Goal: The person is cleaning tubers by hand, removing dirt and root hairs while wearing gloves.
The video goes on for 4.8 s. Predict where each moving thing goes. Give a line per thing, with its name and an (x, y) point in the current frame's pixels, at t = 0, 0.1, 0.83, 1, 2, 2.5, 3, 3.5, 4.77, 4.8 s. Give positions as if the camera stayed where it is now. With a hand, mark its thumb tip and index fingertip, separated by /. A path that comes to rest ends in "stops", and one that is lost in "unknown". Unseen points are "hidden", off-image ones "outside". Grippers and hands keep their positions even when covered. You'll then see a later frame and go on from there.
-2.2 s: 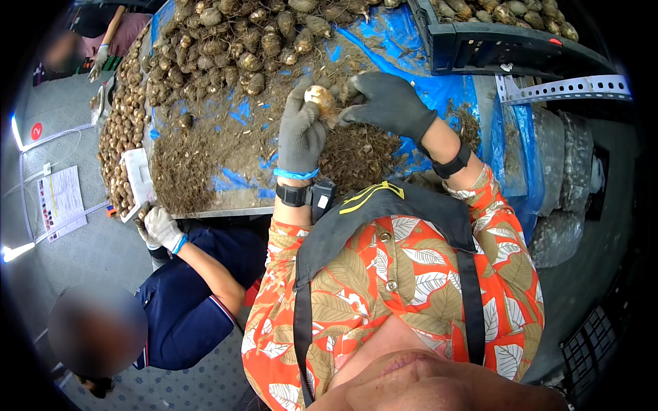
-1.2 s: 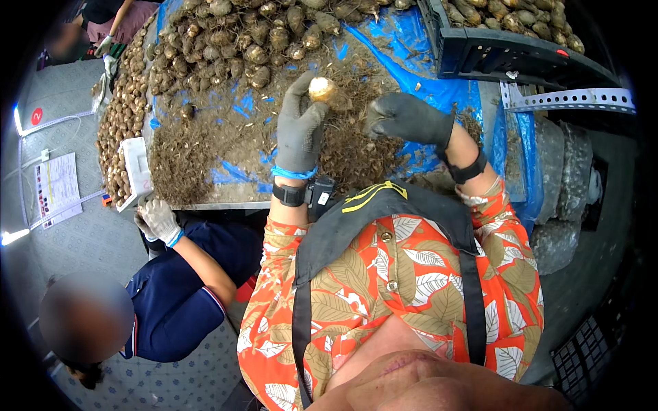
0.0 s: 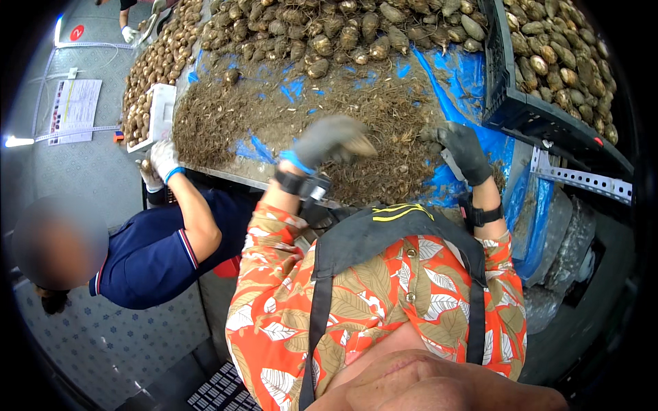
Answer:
brown taro tuber with white tip: (359, 147) (244, 70) hidden hidden hidden hidden hidden hidden hidden hidden
oval brown taro tuber: (318, 68) (318, 68) (329, 71) (351, 82) (404, 114) (402, 112) (403, 114) (399, 104) (415, 114) (415, 115)
left hand: (347, 129)/(357, 128) (252, 96)/(248, 85) (331, 77)/(320, 67) (349, 90)/(343, 70) (399, 129)/(397, 87) (392, 127)/(389, 89) (392, 123)/(394, 92) (388, 116)/(383, 80) (402, 129)/(405, 94) (401, 128)/(405, 93)
right hand: (439, 131)/(428, 134) (441, 133)/(430, 134) (418, 140)/(417, 140) (415, 115)/(409, 104) (413, 119)/(408, 105) (415, 127)/(410, 104) (435, 110)/(426, 97) (429, 133)/(420, 121) (402, 136)/(409, 96) (401, 135)/(408, 97)

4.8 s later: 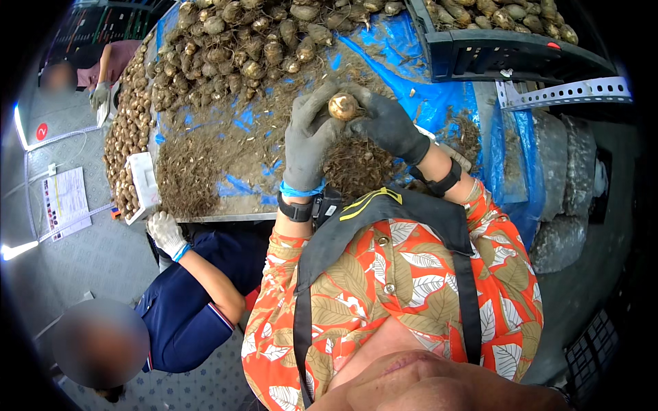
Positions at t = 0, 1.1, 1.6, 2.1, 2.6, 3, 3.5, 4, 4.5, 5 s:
oval brown taro tuber: (343, 106) (345, 118) (347, 115) (347, 120) (348, 126) (346, 135) (343, 117) (336, 117) (328, 112) (338, 123)
left hand: (340, 123)/(331, 87) (324, 131)/(329, 92) (335, 134)/(332, 90) (332, 134)/(337, 95) (331, 128)/(338, 106) (331, 114)/(338, 112) (350, 133)/(340, 101) (342, 135)/(335, 92) (330, 125)/(316, 88) (328, 122)/(333, 90)
right hand: (346, 129)/(339, 88) (351, 129)/(342, 100) (353, 129)/(349, 98) (353, 133)/(347, 101) (354, 136)/(346, 108) (352, 145)/(344, 119) (354, 130)/(343, 105) (379, 99)/(376, 95) (369, 114)/(360, 106) (340, 139)/(335, 106)

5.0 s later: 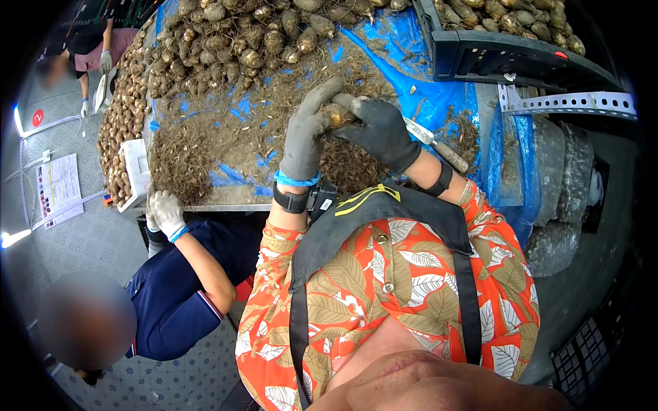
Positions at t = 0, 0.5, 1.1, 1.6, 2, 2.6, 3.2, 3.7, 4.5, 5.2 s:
oval brown taro tuber: (336, 115) (343, 101) (347, 111) (322, 101) (327, 104) (330, 102) (330, 102) (326, 103) (326, 107) (332, 114)
left hand: (327, 113)/(334, 82) (317, 111)/(314, 83) (346, 125)/(339, 96) (316, 110)/(316, 83) (338, 105)/(330, 76) (322, 100)/(338, 75) (330, 117)/(324, 81) (322, 110)/(322, 84) (312, 104)/(322, 80) (342, 128)/(325, 82)
right hand: (338, 132)/(335, 98) (349, 119)/(345, 84) (360, 83)/(351, 84) (357, 106)/(353, 100) (342, 110)/(330, 100) (340, 111)/(329, 89) (352, 107)/(341, 83) (363, 132)/(349, 121) (337, 112)/(329, 90) (369, 72)/(359, 70)

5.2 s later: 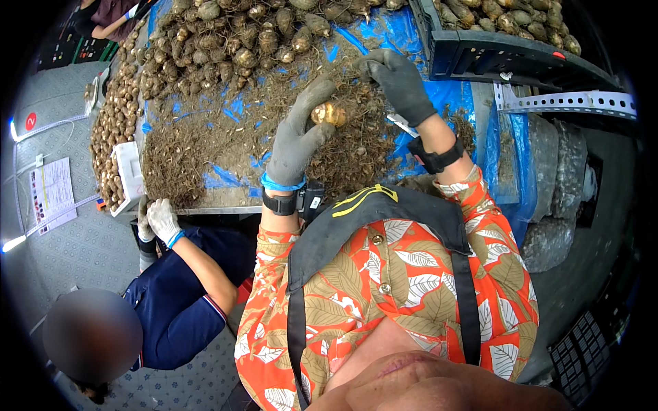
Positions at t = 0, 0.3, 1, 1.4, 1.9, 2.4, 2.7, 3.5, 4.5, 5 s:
oval brown taro tuber: (329, 114) (328, 111) (323, 111) (330, 111) (343, 112) (334, 112) (339, 118) hidden hidden hidden
left hand: (339, 127)/(322, 82) (330, 125)/(325, 80) (317, 124)/(316, 89) (298, 104)/(325, 93) (326, 116)/(340, 94) (324, 120)/(336, 93) (336, 127)/(343, 98) (218, 74)/(221, 73) (316, 103)/(310, 74) (296, 130)/(300, 128)
right hand: (365, 71)/(355, 69) (347, 105)/(333, 95) (380, 59)/(367, 58) (337, 121)/(320, 93) (363, 68)/(344, 70) (370, 69)/(357, 76) (369, 115)/(366, 112) (372, 122)/(369, 128) (325, 114)/(315, 77) (328, 121)/(322, 77)

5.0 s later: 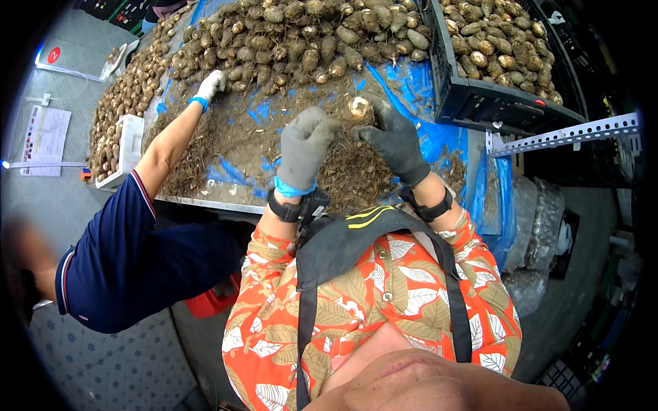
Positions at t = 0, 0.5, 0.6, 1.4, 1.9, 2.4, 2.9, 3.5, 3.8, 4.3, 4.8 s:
hairy brown taro tuber: (360, 109) (355, 141) (350, 143) (324, 116) (323, 117) (316, 123) (337, 121) (324, 118) (327, 119) (341, 133) (329, 129)
left hand: (333, 130)/(336, 129) (339, 122)/(344, 117) (335, 121)/(341, 118) (327, 130)/(329, 98) (315, 123)/(326, 96) (300, 135)/(323, 99) (336, 133)/(329, 100) (327, 129)/(322, 98) (320, 128)/(324, 99) (334, 141)/(327, 102) (335, 141)/(315, 95)
right hand: (361, 128)/(361, 95) (349, 162)/(356, 119) (346, 166)/(353, 124) (322, 139)/(318, 114) (330, 127)/(322, 109) (346, 129)/(334, 105) (347, 118)/(337, 95) (337, 123)/(331, 101) (379, 112)/(377, 110) (353, 102)/(348, 103) (338, 131)/(321, 112)

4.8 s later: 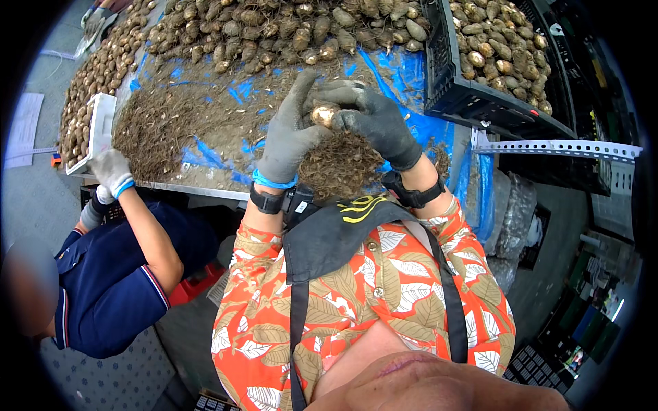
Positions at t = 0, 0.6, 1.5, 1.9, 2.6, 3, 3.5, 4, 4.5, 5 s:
hairy brown taro tuber: (326, 115) (330, 129) (317, 111) (311, 109) (331, 104) (325, 106) (320, 102) (206, 90) hidden hidden
small brown taro tuber: hidden hidden hidden hidden hidden hidden hidden hidden (237, 69) (273, 94)
left hand: (333, 129)/(309, 77) (332, 136)/(311, 73) (301, 107)/(317, 86) (297, 101)/(308, 83) (325, 111)/(324, 88) (319, 106)/(325, 87) (324, 106)/(312, 74) (198, 99)/(205, 89) (250, 69)/(236, 68) (258, 86)/(274, 82)
right hand: (337, 118)/(320, 95) (336, 119)/(323, 114) (359, 107)/(353, 101) (361, 129)/(354, 107) (347, 99)/(339, 80) (338, 106)/(338, 91) (342, 100)/(335, 93) (372, 133)/(371, 139) (369, 150)/(373, 158) (355, 119)/(351, 116)

